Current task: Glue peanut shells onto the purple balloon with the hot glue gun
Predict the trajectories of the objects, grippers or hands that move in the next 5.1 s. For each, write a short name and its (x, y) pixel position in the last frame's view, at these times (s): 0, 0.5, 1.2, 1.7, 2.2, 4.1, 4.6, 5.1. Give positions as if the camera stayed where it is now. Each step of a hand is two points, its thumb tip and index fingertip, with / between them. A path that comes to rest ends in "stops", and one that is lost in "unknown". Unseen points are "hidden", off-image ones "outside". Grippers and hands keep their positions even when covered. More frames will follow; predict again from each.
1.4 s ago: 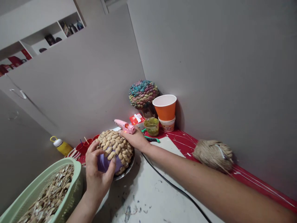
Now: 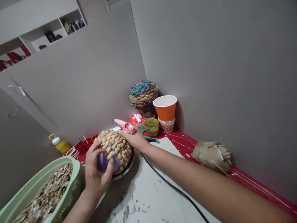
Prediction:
pink hot glue gun: (126, 126) (126, 126) (125, 127) (126, 126) (125, 127) hidden hidden (134, 114)
left hand: (110, 158)/(106, 152) (110, 158)/(105, 151) (109, 160)/(104, 149) (109, 160)/(104, 149) (110, 158)/(104, 149) (87, 155)/(96, 150) (77, 169)/(88, 160) unknown
right hand: (120, 131)/(122, 135) (120, 131)/(123, 135) (119, 131)/(119, 133) (119, 132)/(117, 130) (119, 132)/(117, 129) unknown

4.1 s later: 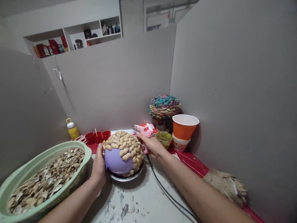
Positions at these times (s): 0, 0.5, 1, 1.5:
pink hot glue gun: hidden hidden (158, 121) (151, 120)
left hand: (101, 144)/(108, 142) (93, 152)/(101, 148) unknown

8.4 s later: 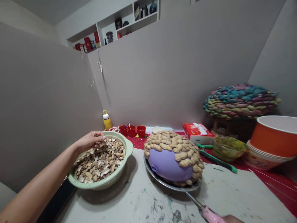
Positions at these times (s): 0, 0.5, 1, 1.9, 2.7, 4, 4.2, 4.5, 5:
peanut shell: hidden hidden hidden (222, 215) (216, 217) (212, 222) outside outside outside
left hand: (107, 139)/(103, 140) (108, 139)/(108, 139) (142, 165)/(136, 161) (237, 216)/(211, 212) (226, 219)/(207, 208) (217, 220)/(206, 218) outside outside outside

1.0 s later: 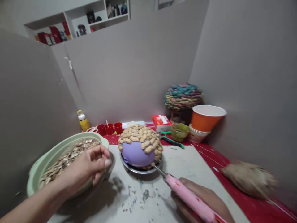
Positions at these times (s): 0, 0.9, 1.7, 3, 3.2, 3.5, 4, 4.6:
pink hot glue gun: (190, 198) (194, 196) (195, 191) (199, 192) (196, 198) (197, 196) (195, 192) (193, 195)
peanut shell: hidden (170, 185) (166, 188) (165, 193) (170, 194) (170, 194) (169, 192) (168, 195)
left hand: (113, 161)/(108, 159) (176, 183)/(164, 185) (171, 187)/(162, 183) (167, 190)/(162, 191) (172, 192)/(167, 196) (176, 196)/(169, 197) (173, 198)/(167, 196) (173, 199)/(166, 199)
right hand: (179, 196)/(180, 198) (174, 196)/(175, 195) (174, 190)/(177, 193) (175, 191)/(180, 194) (175, 196)/(180, 199) (175, 196)/(178, 196) (174, 194)/(178, 194) (174, 197)/(180, 200)

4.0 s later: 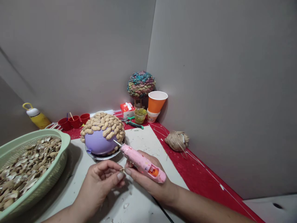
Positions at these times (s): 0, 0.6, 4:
pink hot glue gun: (142, 163) (140, 166) (144, 171)
left hand: (125, 174)/(122, 174) (126, 175)/(122, 177) (54, 175)/(49, 176)

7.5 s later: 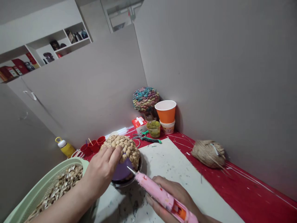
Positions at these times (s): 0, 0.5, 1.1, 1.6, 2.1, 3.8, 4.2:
pink hot glue gun: (161, 197) (162, 197) (165, 197) (167, 191) (162, 185) (158, 151) (163, 165)
peanut shell: hidden hidden hidden (143, 211) (143, 203) (138, 190) (135, 189)
left hand: (116, 158)/(121, 149) (115, 157)/(120, 152) (116, 156)/(116, 158) (142, 210)/(130, 205) (145, 199)/(143, 200) (138, 187)/(135, 186) (133, 187)/(131, 186)
right hand: (151, 196)/(163, 204) (152, 196)/(164, 205) (152, 195)/(162, 204) (147, 204)/(146, 193) (145, 197)/(148, 194) (141, 154)/(148, 158) (148, 168)/(155, 172)

